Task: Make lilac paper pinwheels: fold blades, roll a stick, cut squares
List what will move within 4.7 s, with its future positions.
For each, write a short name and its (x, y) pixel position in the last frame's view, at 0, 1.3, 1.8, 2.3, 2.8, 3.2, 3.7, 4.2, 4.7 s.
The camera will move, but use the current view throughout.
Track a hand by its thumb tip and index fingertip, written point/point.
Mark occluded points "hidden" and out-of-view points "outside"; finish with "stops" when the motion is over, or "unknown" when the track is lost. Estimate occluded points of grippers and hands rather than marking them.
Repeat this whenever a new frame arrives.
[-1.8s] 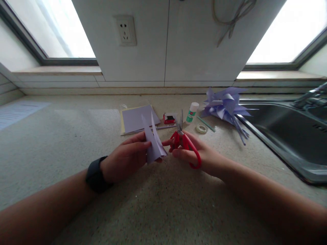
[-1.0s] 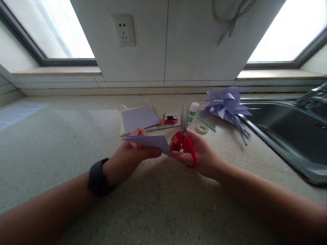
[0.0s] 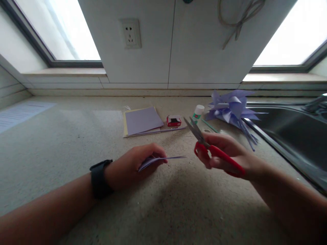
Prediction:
folded lilac paper square: (156, 160) (153, 162) (155, 167) (158, 173) (158, 172) (159, 175) (161, 172) (162, 173) (164, 176)
red-handled scissors: (207, 147) (224, 170) (225, 175) (225, 181) (222, 181) (221, 183) (221, 181) (220, 181) (218, 182)
left hand: (162, 165)/(165, 161) (158, 164)/(167, 162) (159, 170)/(172, 168) (161, 179)/(175, 170) (162, 179)/(174, 176) (163, 181)/(176, 176) (164, 183)/(178, 169) (164, 183)/(181, 168) (166, 184)/(184, 171)
right hand: (206, 169)/(203, 159) (239, 193)/(233, 176) (237, 199)/(231, 179) (244, 215)/(230, 184) (238, 217)/(227, 186) (237, 222)/(226, 187) (233, 215)/(228, 184) (232, 213)/(228, 183) (228, 214)/(226, 184)

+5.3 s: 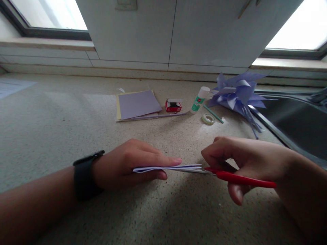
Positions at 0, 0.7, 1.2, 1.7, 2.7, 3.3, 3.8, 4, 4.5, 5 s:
folded lilac paper square: (165, 168) (167, 171) (173, 170) (173, 174) (173, 173) (163, 160) (161, 157) (162, 157) (166, 155) (152, 134)
red-handled scissors: (221, 175) (219, 178) (225, 178) (225, 179) (230, 177) (261, 161) (262, 164) (261, 164) (262, 164) (235, 147)
left hand: (166, 178)/(187, 164) (169, 184)/(190, 165) (163, 185)/(189, 162) (166, 188)/(189, 166) (165, 191)/(189, 166) (164, 165)/(185, 154) (161, 162)/(181, 153) (162, 163)/(182, 153) (159, 160)/(178, 148) (155, 131)/(158, 133)
right hand: (231, 213)/(229, 177) (230, 220)/(227, 180) (238, 226)/(232, 180) (240, 229)/(232, 182) (248, 221)/(240, 177) (283, 191)/(272, 165) (288, 199)/(274, 165) (303, 200)/(274, 166) (290, 197)/(272, 164) (269, 152)/(244, 173)

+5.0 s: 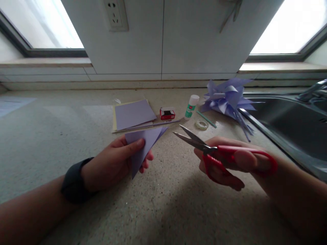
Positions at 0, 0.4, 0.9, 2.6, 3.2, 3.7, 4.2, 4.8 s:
folded lilac paper square: (144, 144) (143, 146) (145, 147) (155, 186) (156, 187) (155, 180) (158, 185) (159, 185)
red-handled scissors: (219, 154) (212, 157) (212, 156) (231, 181) (229, 182) (227, 178) (226, 185) (222, 184)
left hand: (146, 142)/(150, 143) (147, 141)/(149, 145) (149, 143)/(149, 149) (155, 191)/(179, 189) (154, 193)/(179, 196) (156, 191)/(173, 192) (157, 198)/(176, 195) (157, 195)/(171, 198)
right hand: (244, 158)/(229, 179) (232, 160)/(223, 183) (231, 161)/(219, 179) (235, 199)/(228, 203) (268, 207)/(241, 192) (260, 215)/(237, 185) (262, 225)/(236, 190) (251, 226)/(233, 192)

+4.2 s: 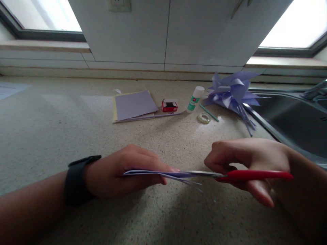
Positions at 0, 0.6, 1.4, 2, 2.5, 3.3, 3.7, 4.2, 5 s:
folded lilac paper square: (160, 174) (162, 175) (164, 178) (165, 181) (166, 182) (166, 183) (167, 182) (162, 172) (166, 174)
red-handled scissors: (229, 176) (224, 176) (218, 178) (218, 182) (215, 184) (212, 184) (215, 181) (196, 142) (200, 144)
left hand: (160, 186)/(179, 184) (159, 184)/(174, 187) (163, 191)/(175, 194) (163, 198)/(189, 182) (163, 200)/(189, 190) (165, 200)/(186, 191) (163, 194)/(187, 189) (160, 192)/(186, 165) (172, 195)/(178, 160)
right hand: (266, 213)/(238, 181) (253, 214)/(234, 183) (244, 205)/(229, 185) (246, 211)/(227, 190) (238, 224)/(224, 191) (231, 224)/(223, 190) (248, 236)/(229, 185) (200, 150)/(208, 148) (203, 154)/(201, 149)

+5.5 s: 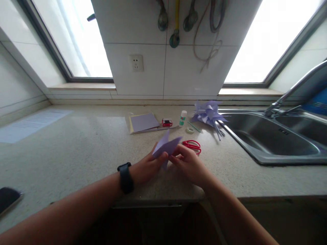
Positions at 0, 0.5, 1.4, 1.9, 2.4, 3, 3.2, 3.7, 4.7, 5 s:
folded lilac paper square: (166, 148) (175, 150) (160, 158) (160, 166) (164, 170) (165, 171) (166, 170) (166, 170) (162, 167) (161, 168)
left hand: (168, 152)/(174, 144) (158, 155)/(160, 145) (159, 162)/(159, 145) (147, 164)/(157, 159) (152, 184)/(160, 170) (152, 176)/(158, 173) (152, 170)/(156, 170) (154, 171)/(154, 171) (149, 157)/(154, 154) (153, 170)/(156, 157)
right hand: (167, 156)/(169, 156) (177, 158)/(174, 153) (168, 166)/(164, 153) (175, 165)/(165, 158) (174, 167)/(170, 166) (174, 165)/(171, 164) (174, 164)/(171, 164) (173, 164)/(171, 164) (179, 160)/(174, 161) (175, 166)/(172, 160)

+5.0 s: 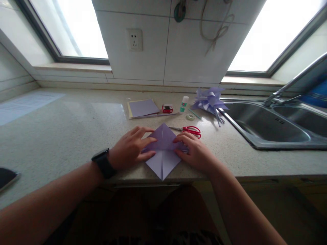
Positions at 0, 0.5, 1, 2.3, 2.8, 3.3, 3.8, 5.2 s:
folded lilac paper square: (162, 151) (162, 154) (161, 150) (161, 141) (165, 145) (162, 150) (164, 158) (161, 153)
left hand: (155, 152)/(158, 141) (153, 170)/(157, 139) (148, 155)/(148, 128) (147, 147)/(146, 125) (149, 167)/(158, 134) (158, 163)/(162, 142) (160, 175)/(165, 147) (157, 139)/(156, 137)
right hand: (176, 150)/(174, 144) (173, 160)/(171, 143) (172, 161)/(175, 146) (172, 161)/(170, 145) (172, 155)/(169, 141) (181, 148)/(178, 137) (171, 175)/(168, 158) (168, 141)/(172, 149)

